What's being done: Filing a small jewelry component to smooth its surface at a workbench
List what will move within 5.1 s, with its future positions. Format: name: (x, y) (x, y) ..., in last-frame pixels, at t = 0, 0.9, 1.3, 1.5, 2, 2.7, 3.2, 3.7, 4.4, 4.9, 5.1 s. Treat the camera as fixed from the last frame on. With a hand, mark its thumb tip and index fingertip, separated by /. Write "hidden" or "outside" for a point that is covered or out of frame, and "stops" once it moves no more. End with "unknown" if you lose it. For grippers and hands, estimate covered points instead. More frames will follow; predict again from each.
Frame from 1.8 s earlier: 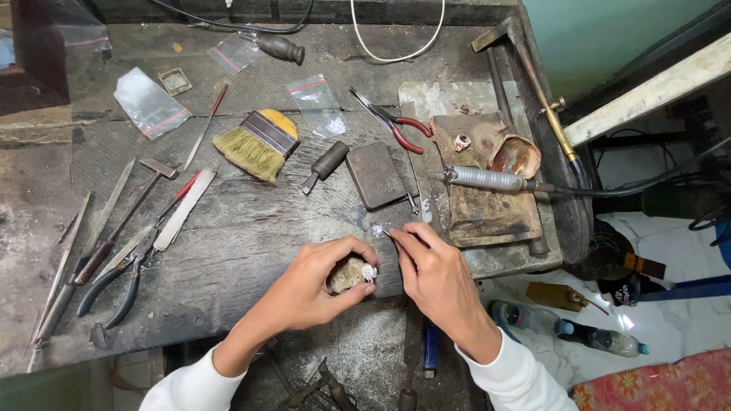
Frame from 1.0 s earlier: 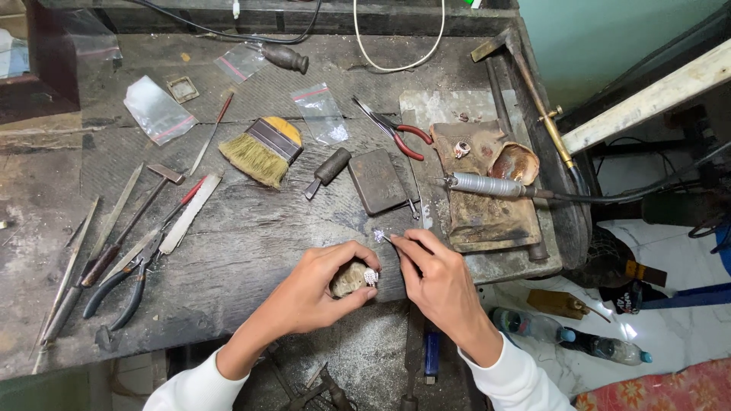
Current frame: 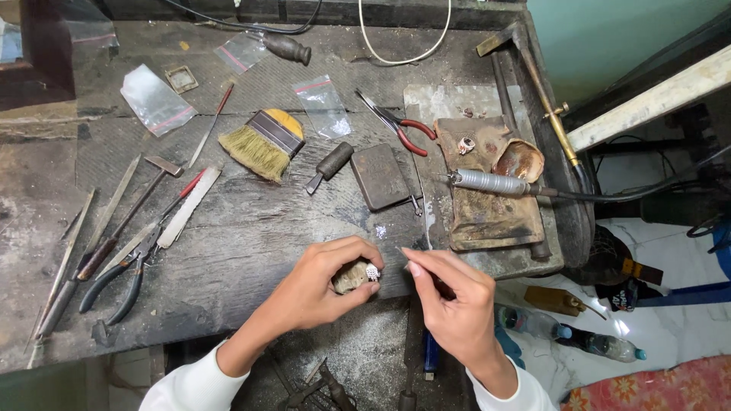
thin needle file with reddish handle: (403, 250) hidden hidden hidden hidden hidden (403, 257) (414, 256) (428, 256) stops
stubby dark-handled flat-tip pusher: (331, 164) (331, 164) (331, 164) (331, 164) (331, 164) (331, 164) (331, 164) (352, 208) (387, 280) stops
right hand: (414, 265)/(403, 252) (393, 287)/(384, 267) (393, 288)/(380, 266) (396, 288)/(380, 265) (394, 291)/(379, 267) (391, 292)/(378, 268) (422, 262)/(408, 250) (326, 166)/(308, 164) (401, 294)/(391, 274) (393, 286)/(384, 277) (392, 286)/(383, 277)

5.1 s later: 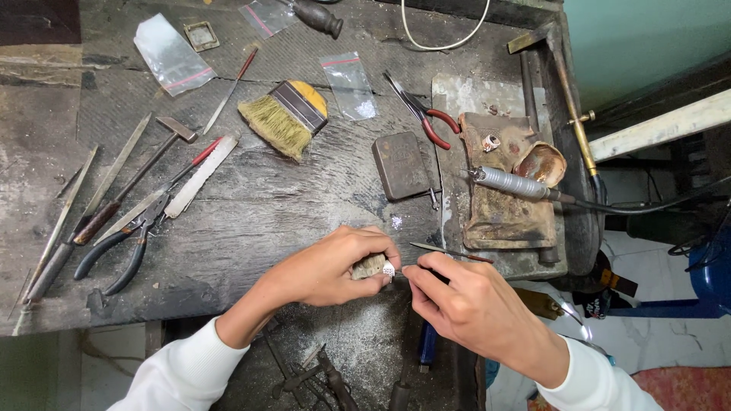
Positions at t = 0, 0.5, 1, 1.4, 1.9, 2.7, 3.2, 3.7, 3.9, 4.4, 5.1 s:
small silver ring: (388, 269) (389, 271) (388, 270) (388, 271) (387, 272) (385, 273) (396, 265) (398, 256) (397, 255) (390, 249) (385, 247)
stubby dark-handled flat-tip pusher: (407, 272) (405, 273) (403, 273) (400, 272) (419, 267) (453, 257) (428, 183) (407, 123) stops
red-handled pliers: (425, 115) (425, 115) (425, 115) (425, 115) (425, 115) (425, 115) (425, 115) (425, 115) (425, 115) (422, 104) (494, 217)
left hand: (383, 280)/(394, 272) (385, 280)/(395, 272) (385, 279)/(394, 272) (382, 279)/(393, 272) (385, 281)/(385, 277) (390, 281)/(394, 275) (398, 275)/(407, 260) (397, 260)/(412, 253) (393, 257)/(409, 252) (388, 254)/(395, 245) (383, 249)/(399, 242)
right hand: (412, 280)/(405, 271) (414, 283)/(423, 284) (408, 286)/(413, 279) (410, 293)/(413, 279) (411, 286)/(412, 277) (426, 261)/(425, 245) (424, 127)/(420, 110) (422, 125)/(414, 102) (494, 104)/(498, 111) (443, 121)/(424, 93) (497, 206)/(467, 198)

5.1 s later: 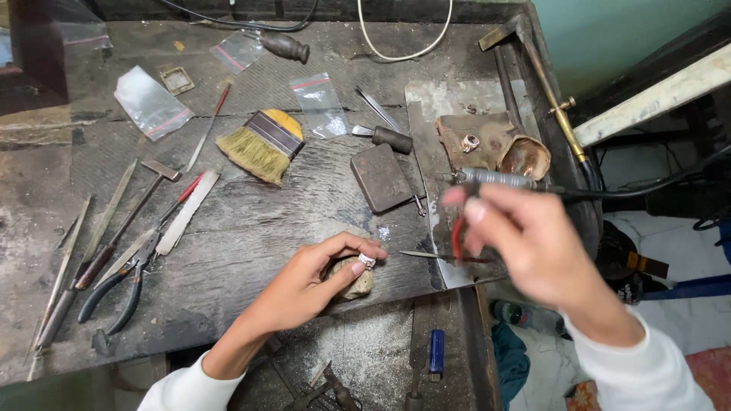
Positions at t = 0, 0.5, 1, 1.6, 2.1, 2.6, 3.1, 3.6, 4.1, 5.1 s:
red-handled pliers: (461, 223) (405, 285) (401, 282) (392, 276) (381, 275) (381, 274) (384, 275) (393, 280) (386, 278) (378, 273)
left hand: (364, 263)/(381, 255) (367, 268)/(380, 257) (366, 268)/(376, 260) (361, 269)/(371, 263) (362, 272)/(371, 268) (361, 271)/(369, 268) (360, 271)/(368, 270) (363, 271)/(368, 268) (362, 271)/(367, 268) (362, 272)/(363, 272)
right hand: (471, 209)/(444, 204) (399, 286)/(403, 316) (397, 288)/(412, 318) (401, 284)/(414, 317) (390, 285)/(404, 319) (390, 280)/(395, 311) (393, 282)/(397, 311) (400, 286)/(405, 304) (397, 288)/(409, 314) (389, 281)/(394, 310)

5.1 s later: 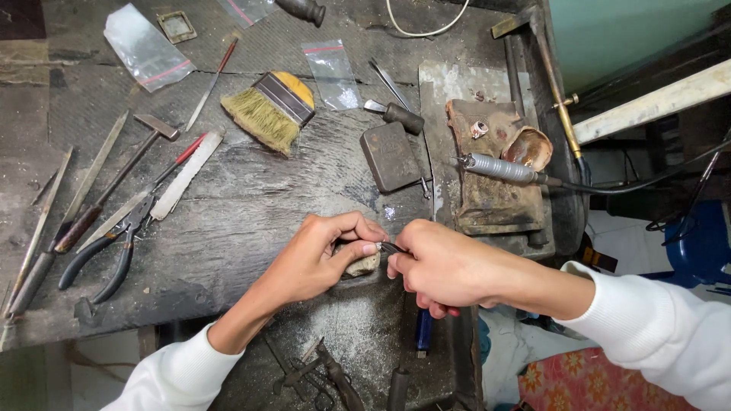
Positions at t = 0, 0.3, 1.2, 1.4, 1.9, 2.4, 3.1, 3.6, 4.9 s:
red-handled pliers: (397, 249) (396, 250) (407, 261) (405, 256) (403, 255) (393, 253) (393, 252) (428, 257) (398, 274)
left hand: (374, 248)/(374, 248) (372, 246)/(378, 248) (370, 246)/(376, 247) (370, 247)/(376, 248) (371, 248)/(376, 247) (371, 248)/(374, 249) (370, 248)/(375, 249) (371, 249)/(385, 237) (368, 241)/(373, 227)
right hand: (401, 259)/(403, 287) (401, 258)/(402, 288) (410, 270)/(423, 297) (408, 267)/(419, 293) (405, 267)/(418, 291) (400, 265)/(406, 279) (396, 266)/(406, 295) (426, 264)/(421, 288) (394, 284)/(373, 286)

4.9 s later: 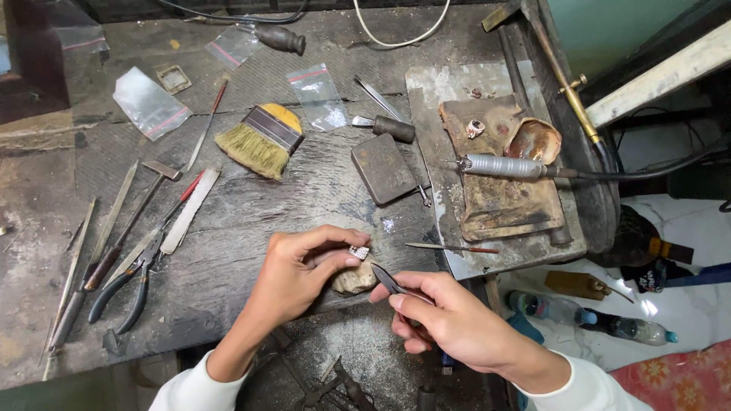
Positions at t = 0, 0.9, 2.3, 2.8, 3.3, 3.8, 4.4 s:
red-handled pliers: (396, 290) (396, 280) (389, 272) (383, 268) stops
right hand: (392, 300)/(372, 303) (392, 287)/(390, 315) (391, 279)/(388, 309) (382, 274)/(390, 308) (378, 272)/(385, 308) (381, 274)/(376, 306) (383, 275)/(379, 307)

